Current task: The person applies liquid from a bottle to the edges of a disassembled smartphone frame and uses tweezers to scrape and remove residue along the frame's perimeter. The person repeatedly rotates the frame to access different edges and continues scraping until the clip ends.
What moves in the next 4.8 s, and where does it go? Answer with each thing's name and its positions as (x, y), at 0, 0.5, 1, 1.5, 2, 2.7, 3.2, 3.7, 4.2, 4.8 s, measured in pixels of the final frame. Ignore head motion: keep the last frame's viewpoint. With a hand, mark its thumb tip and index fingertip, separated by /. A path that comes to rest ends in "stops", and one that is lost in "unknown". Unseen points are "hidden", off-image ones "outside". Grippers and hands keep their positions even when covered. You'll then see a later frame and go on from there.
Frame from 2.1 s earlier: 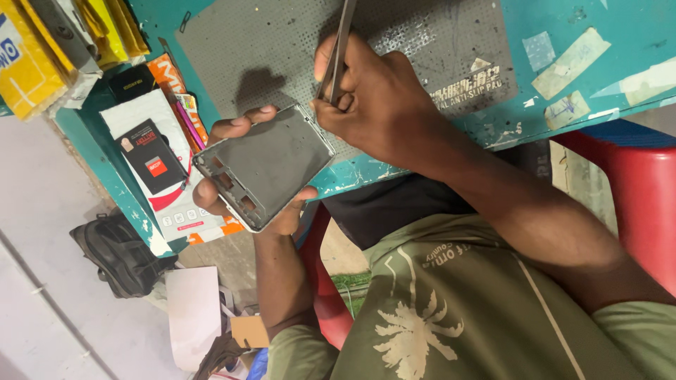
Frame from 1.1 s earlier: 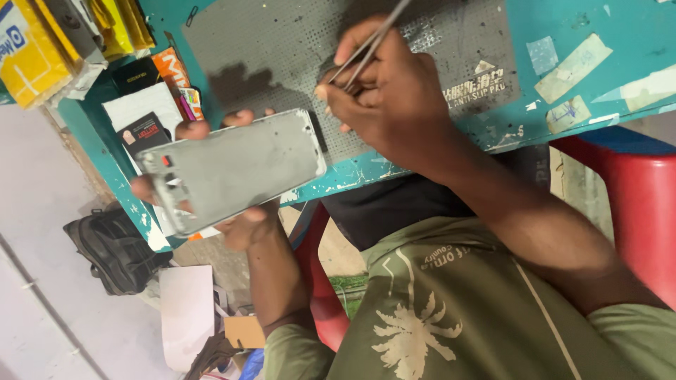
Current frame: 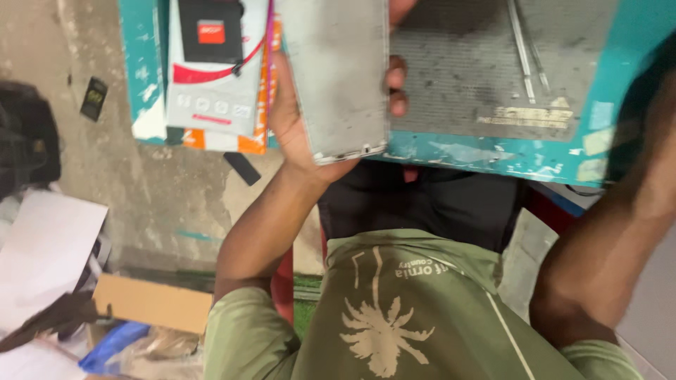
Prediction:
gray smartphone frame: (336, 53) (328, 56) (335, 41) (336, 52) (327, 58) (312, 63) (313, 66) (318, 67) (308, 67) (306, 65)
metal tweezers: (524, 40) (524, 40) (524, 40) (524, 40) (524, 40) (524, 40) (524, 40) (524, 40) (524, 40) (540, 21)
green and black toothbrush: hidden hidden (625, 120) (435, 180) (440, 176) (414, 168) (438, 179) (430, 169) (616, 88) hidden
left hand: (261, 55)/(358, 4) (270, 57)/(347, 7) (263, 44)/outside (261, 49)/(353, 4) (260, 58)/(343, 25) (252, 63)/(324, 30) (253, 61)/(323, 31) (252, 60)/(328, 24) (242, 67)/(320, 5) (237, 72)/(319, 4)
right hand: (637, 67)/outside outside (534, 169)/(568, 135) (415, 185)/(415, 166) (418, 182)/(421, 172) (388, 169)/(388, 154) (408, 180)/(417, 165) (407, 172)/(410, 157) (572, 88)/(607, 57) (546, 71)/(569, 41)

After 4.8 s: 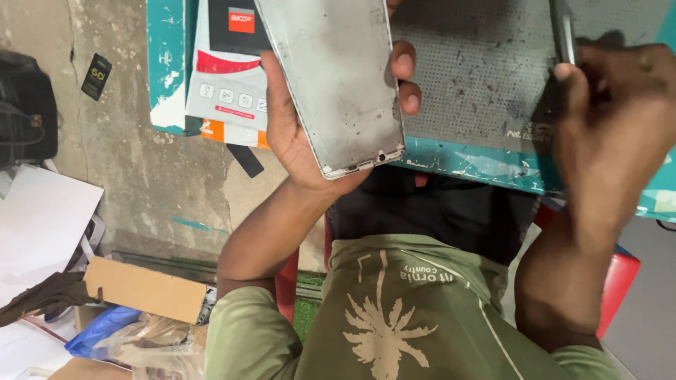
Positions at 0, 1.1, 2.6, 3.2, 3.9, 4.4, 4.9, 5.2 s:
gray smartphone frame: (334, 59) (362, 73) (391, 80) (389, 81) (383, 79) (356, 71) (366, 70) (419, 91)
metal tweezers: (565, 44) (480, 221) (482, 201) (478, 208) (486, 205) (548, 162) (524, 61) (534, 111)
left hand: (260, 58)/outside (278, 48)/(406, 29) (315, 45)/(446, 28) (316, 47)/(431, 30) (311, 44)/(420, 47) (290, 47)/(391, 29) (315, 55)/(392, 21) (374, 65)/(448, 44)
right hand: (562, 94)/(589, 67) (473, 200)/(480, 201) (495, 188)/(480, 188) (494, 196)/(485, 194) (509, 199)/(485, 185) (535, 166)/(544, 149) (491, 121)/(512, 85) (492, 155)/(528, 104)

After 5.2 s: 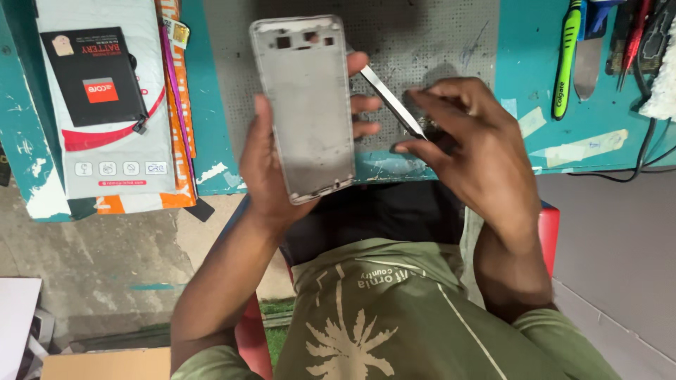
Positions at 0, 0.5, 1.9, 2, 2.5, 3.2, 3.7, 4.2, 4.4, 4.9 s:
gray smartphone frame: (306, 109) (354, 81) (344, 83) (342, 85) (341, 84) (337, 84) (267, 74) (289, 91) (292, 85) (292, 92)
metal tweezers: (387, 97) (387, 97) (387, 97) (387, 97) (387, 97) (387, 97) (529, 97) (515, 129) (485, 150) (437, 227)
left hand: (249, 95)/(322, 55) (308, 62)/(377, 39) (294, 66)/(363, 40) (292, 65)/(362, 40) (291, 65)/(359, 39) (282, 71)/(356, 37) (191, 80)/(277, 6) (209, 87)/(311, 11) (203, 90)/(317, 14) (193, 115)/(326, 43)
right hand: (402, 149)/(418, 95) (419, 155)/(433, 142) (423, 166)/(437, 144) (424, 162)/(435, 149) (454, 166)/(461, 162) (402, 158)/(418, 125) (464, 134)/(476, 115) (466, 141)/(503, 122) (452, 156)/(498, 131) (404, 218)/(450, 199)

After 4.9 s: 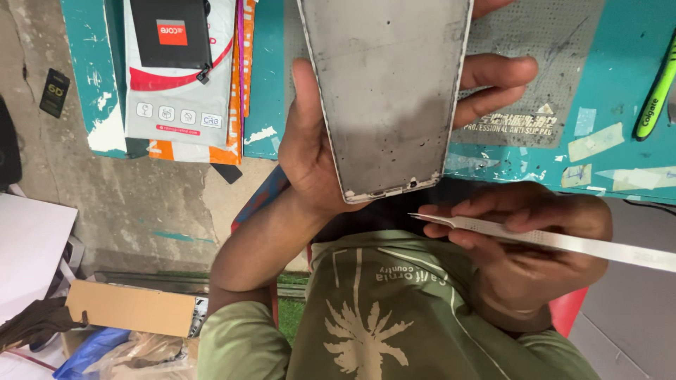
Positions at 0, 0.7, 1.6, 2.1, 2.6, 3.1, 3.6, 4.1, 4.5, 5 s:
gray smartphone frame: (386, 65) (396, 75) (378, 73) (385, 77) (393, 82) (372, 85) (368, 86) (363, 89) (360, 86) (357, 90)
metal tweezers: (549, 240) (543, 235) (524, 283) (528, 283) (541, 257) (522, 285) (499, 297) (471, 295) (457, 294) (486, 277)
left hand: (284, 74)/(431, 17) (294, 80)/(443, 34) (282, 68)/outside (290, 67)/outside (295, 76)/(445, 14) (277, 83)/(423, 10) (273, 84)/(413, 3) (275, 88)/(406, 4) (278, 87)/(396, 2) (273, 85)/outside
right hand: (467, 219)/(526, 208) (447, 204)/(514, 203) (501, 280)/(487, 259) (511, 265)/(499, 247) (490, 243)/(505, 227) (499, 265)/(470, 242) (472, 267)/(444, 226) (414, 248)/(454, 262) (415, 250)/(429, 256) (436, 251)/(464, 256)

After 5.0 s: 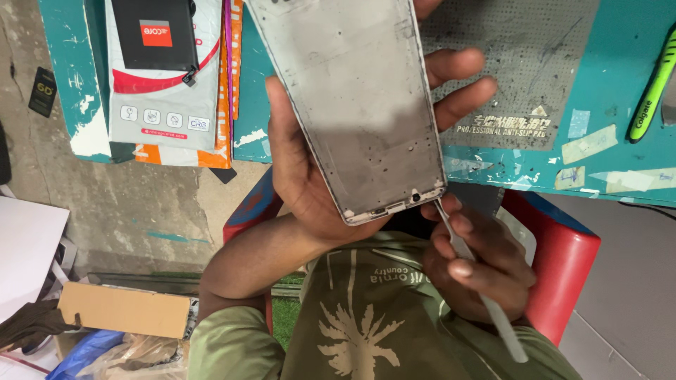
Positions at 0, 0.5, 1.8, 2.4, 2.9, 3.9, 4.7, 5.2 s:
gray smartphone frame: (346, 90) (345, 95) (376, 97) (381, 112) (396, 50) (435, 45) (432, 39) (421, 45)
metal tweezers: (477, 278) (537, 252) (562, 228) (541, 262) (536, 191) (556, 133) (581, 145) (578, 143)
left hand: (259, 85)/outside (256, 83)/(413, 29) (286, 83)/(435, 34) (284, 120)/(447, 46) (316, 31)/(447, 5) (359, 36)/(473, 26) (353, 23)/(480, 12) (335, 33)/(474, 15)
right hand: (428, 251)/(456, 257) (499, 223)/(534, 212) (541, 192)/(554, 204) (523, 257)/(506, 241) (448, 166)/(484, 160) (443, 149)/(457, 132) (447, 153)/(472, 137) (448, 156)/(474, 139)

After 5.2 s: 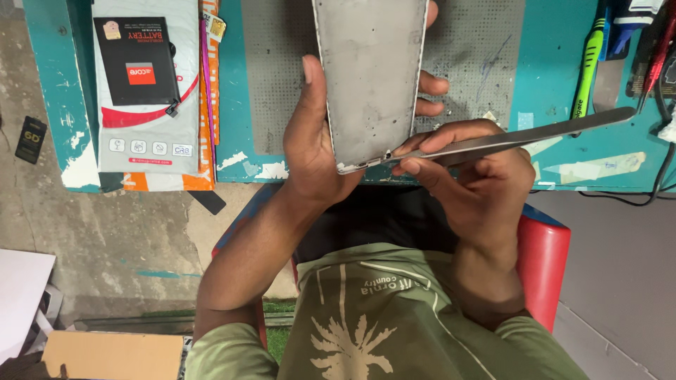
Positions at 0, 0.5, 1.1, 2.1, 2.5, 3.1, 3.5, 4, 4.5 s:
gray smartphone frame: (372, 69) (382, 73) (379, 69) (362, 69) (360, 70) (350, 68) (357, 68) (351, 63) (353, 64)
metal tweezers: (512, 138) (488, 119) (417, 125) (524, 138) (533, 144) (528, 146) (505, 181) (489, 191) (488, 189)
left hand: (299, 64)/(412, 43) (315, 61)/(414, 39) (316, 52)/(406, 50) (292, 56)/(398, 34) (288, 56)/(396, 36) (279, 59)/(386, 23) (285, 61)/(388, 34) (290, 63)/(377, 27) (291, 65)/(373, 27)
right hand: (410, 161)/(430, 144) (392, 164)/(406, 140) (389, 162)/(393, 140) (417, 162)/(439, 142) (418, 163)/(442, 145) (421, 154)/(443, 144) (405, 169)/(432, 159) (399, 171)/(422, 164) (399, 167)/(419, 162)

